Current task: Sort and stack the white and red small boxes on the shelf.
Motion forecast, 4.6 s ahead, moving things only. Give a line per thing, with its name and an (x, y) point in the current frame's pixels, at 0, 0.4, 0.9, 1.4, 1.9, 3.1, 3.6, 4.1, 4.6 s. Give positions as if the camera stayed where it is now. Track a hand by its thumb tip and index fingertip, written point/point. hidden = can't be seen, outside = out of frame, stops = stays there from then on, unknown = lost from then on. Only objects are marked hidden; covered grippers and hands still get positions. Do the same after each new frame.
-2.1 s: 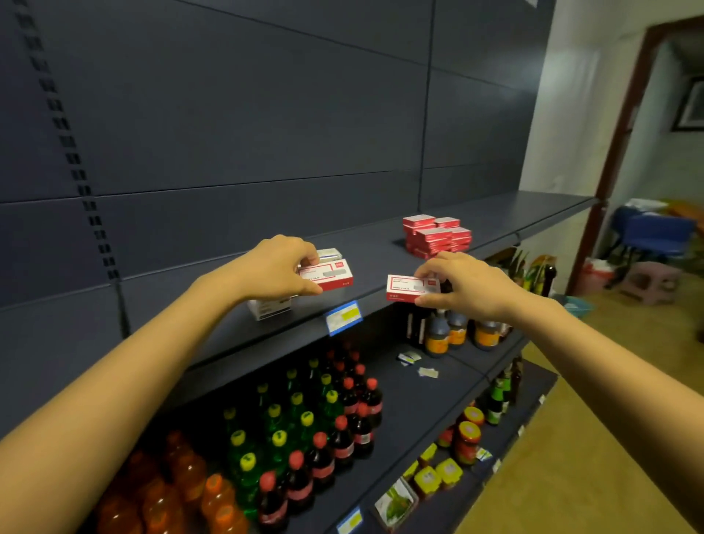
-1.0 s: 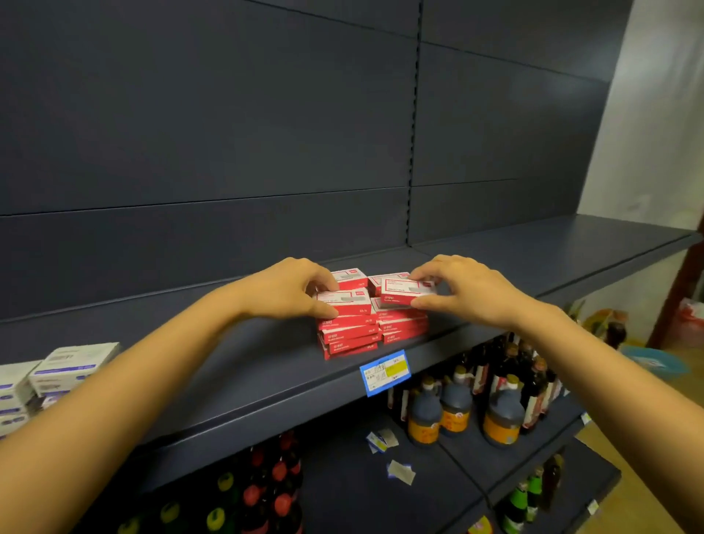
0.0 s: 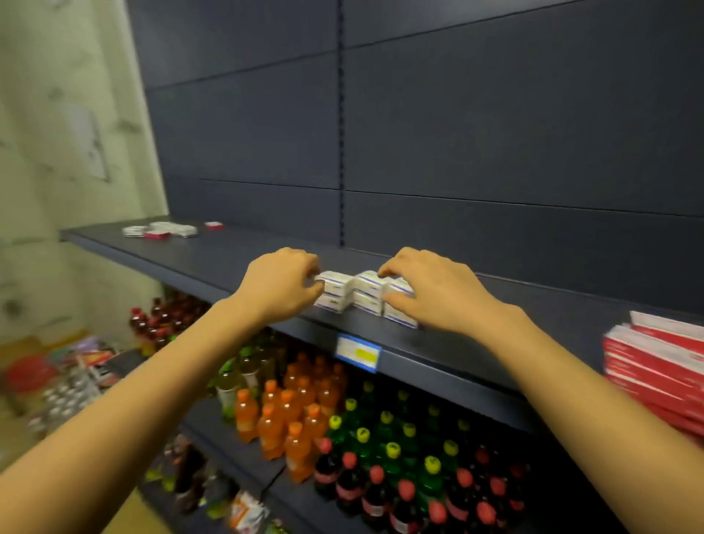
white paper clip box: hidden hidden (174, 228) (174, 228) (174, 228) (197, 222) (229, 262) (294, 275) (353, 306)
white paper clip box: hidden (183, 230) (183, 230) (183, 230) (181, 228) (202, 237) (235, 282) (306, 316) (376, 314)
left hand: (326, 273)/(319, 266) (171, 262)/(169, 253) (94, 253)/(93, 250) (115, 235)/(115, 232) (143, 222)/(145, 221) (193, 228)/(206, 217) (221, 269)/(240, 256) (287, 282)/(308, 266) (350, 308)/(372, 291)
right hand: (380, 283)/(371, 264) (229, 262)/(233, 244) (147, 246)/(156, 236) (164, 223)/(175, 218) (179, 232)/(195, 229) (198, 244)/(217, 234) (230, 293)/(262, 276) (304, 331)/(337, 312) (378, 329)/(401, 311)

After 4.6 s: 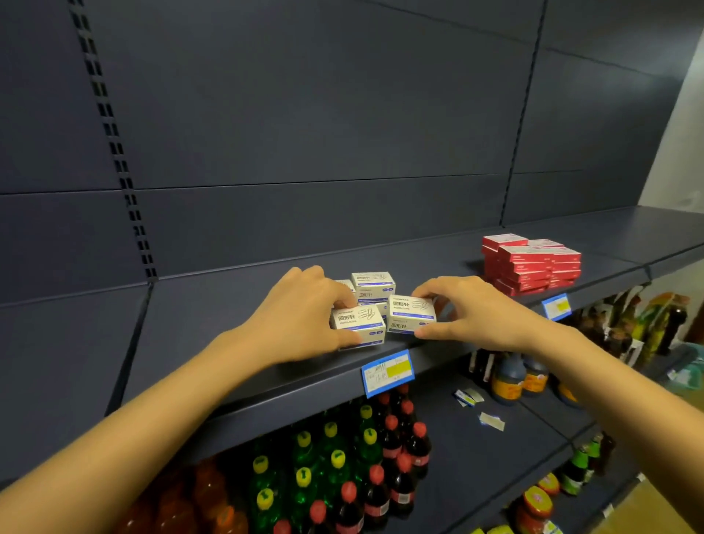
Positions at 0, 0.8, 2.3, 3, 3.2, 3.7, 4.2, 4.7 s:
red and white small box: outside outside outside outside outside outside (17, 513) (408, 480)
white paper clip box: (411, 315) (399, 323) stops
white paper clip box: hidden hidden hidden hidden outside outside outside (241, 407)
left hand: (372, 328)/(363, 298) (233, 302)/(219, 297) unknown
right hand: (412, 330)/(407, 302) (340, 289)/(321, 270) unknown

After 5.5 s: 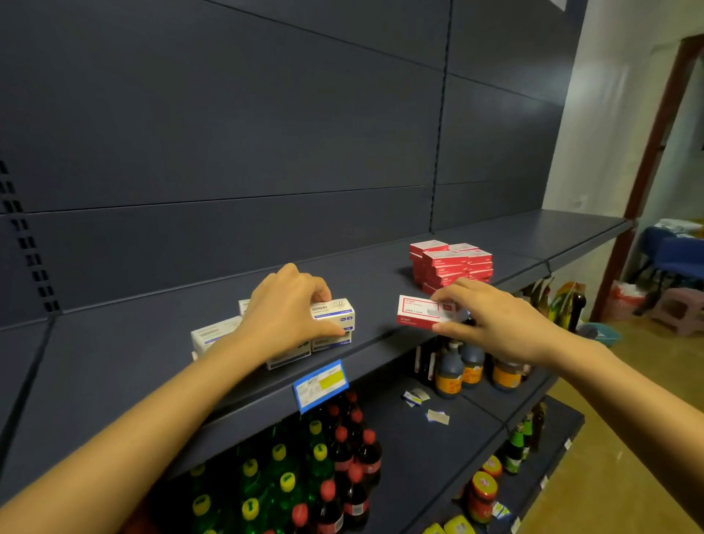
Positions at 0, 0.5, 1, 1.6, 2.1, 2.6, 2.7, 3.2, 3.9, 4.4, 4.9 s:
red and white small box: (429, 313) (442, 268) (480, 244) hidden hidden hidden hidden hidden hidden hidden hidden
left hand: (348, 325)/(332, 297) (388, 263)/(372, 254) (408, 245)/(392, 243) (370, 247)/(351, 243) (105, 390)/(43, 387) unknown
right hand: (429, 323)/(425, 292) (448, 272)/(439, 249) (486, 245)/(475, 231) (427, 235)/(409, 224) (211, 335)/(170, 318) outside unknown

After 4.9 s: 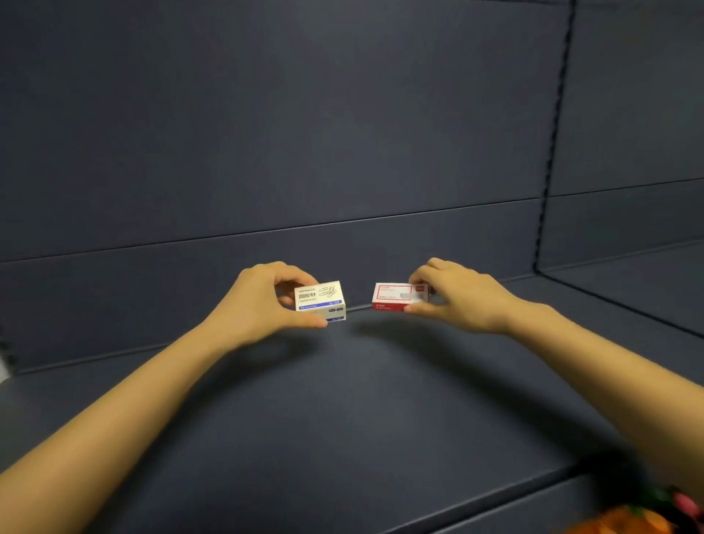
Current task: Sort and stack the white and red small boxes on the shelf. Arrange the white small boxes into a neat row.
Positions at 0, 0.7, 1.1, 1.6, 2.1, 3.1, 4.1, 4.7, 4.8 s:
red and white small box: (399, 296) outside outside outside outside outside hidden hidden hidden
white paper clip box: (320, 302) outside outside outside outside hidden outside stops
left hand: (327, 326)/(324, 290) outside outside outside outside outside outside outside outside
right hand: (400, 303)/(406, 279) outside outside outside outside outside outside outside outside

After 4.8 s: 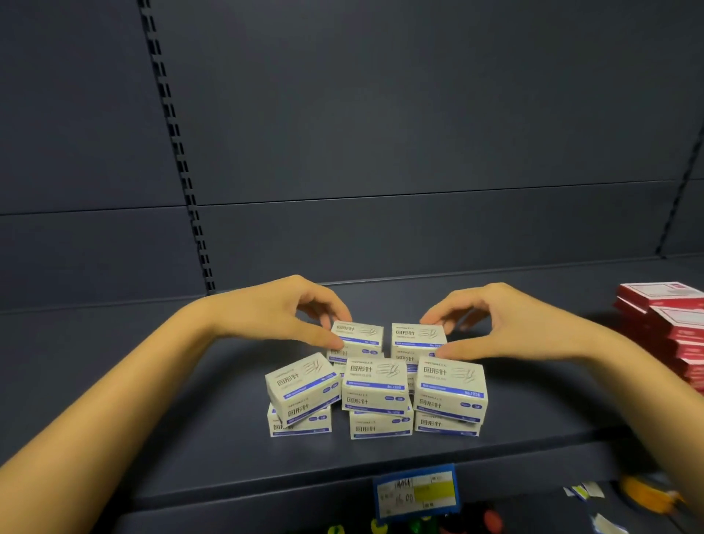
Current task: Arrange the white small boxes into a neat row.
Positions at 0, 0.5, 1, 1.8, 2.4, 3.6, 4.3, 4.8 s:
white paper clip box: (375, 385) (375, 385) (375, 385) (375, 385) (375, 386) (390, 301) (384, 299) (384, 299)
white paper clip box: (303, 388) (303, 388) (303, 388) (303, 388) (304, 385) (345, 310) (347, 302) (347, 302)
white paper clip box: (356, 339) (334, 300) (339, 298) (343, 292) stops
white paper clip box: (418, 339) (397, 286) (382, 294) (378, 287) stops
white paper clip box: (338, 359) (338, 359) (338, 359) (338, 359) (338, 359) (338, 359) (338, 359) (360, 363)
left hand: (344, 343)/(355, 329) (329, 302)/(326, 288) (332, 297)/(331, 286) (332, 282)/(338, 290) (315, 416)/(312, 373) (346, 322)/(333, 301) (346, 302)/(334, 285) (352, 378)/(360, 354)
right hand: (437, 352)/(417, 329) (407, 289)/(399, 272) (392, 296)/(388, 279) (398, 285)/(389, 275) (397, 382)/(380, 355) (397, 310)/(395, 291) (394, 300)/(393, 288) (437, 358)/(415, 341)

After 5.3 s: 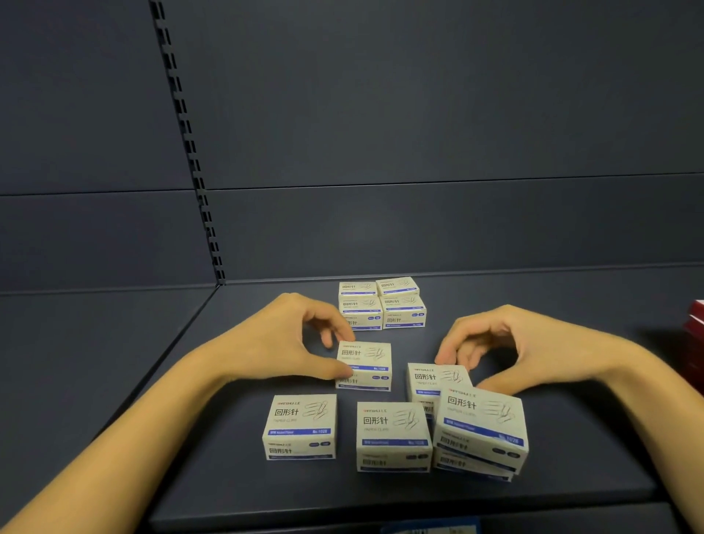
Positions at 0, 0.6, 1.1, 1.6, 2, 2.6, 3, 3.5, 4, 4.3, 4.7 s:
white paper clip box: (394, 437) (394, 437) (394, 437) (394, 437) (394, 437) (394, 437) (394, 437) (394, 437) (394, 437) (393, 435) (369, 403)
white paper clip box: (473, 466) (473, 466) (473, 466) (473, 466) (473, 466) (473, 466) (473, 466) (473, 466) (473, 466) (473, 466) (475, 450)
white paper clip box: (481, 426) (481, 426) (481, 426) (481, 426) (481, 426) (471, 383) (425, 353) (417, 356) stops
white paper clip box: (301, 426) (301, 426) (301, 426) (301, 426) (301, 426) (347, 361) (360, 363) (360, 360) (363, 365) stops
white paper clip box: (364, 366) (356, 337) stops
white paper clip box: (438, 382) (422, 338) (409, 333) stops
left hand: (355, 369)/(356, 344) (349, 340)/(343, 324) (350, 341)/(345, 325) (346, 347)/(348, 336) (281, 470)/(303, 400) (338, 383)/(337, 344) (351, 380)/(350, 348) (350, 374)/(345, 340) (355, 357)/(340, 327) (379, 480)/(381, 414) (359, 433)/(355, 384)
right hand: (463, 394)/(436, 365) (441, 345)/(433, 327) (429, 335)/(421, 323) (458, 313)/(438, 313) (528, 503)/(475, 379) (497, 430)/(474, 379) (440, 373)/(428, 340) (430, 375)/(432, 351) (439, 358)/(449, 361) (507, 405)/(478, 389) (497, 484)/(475, 413)

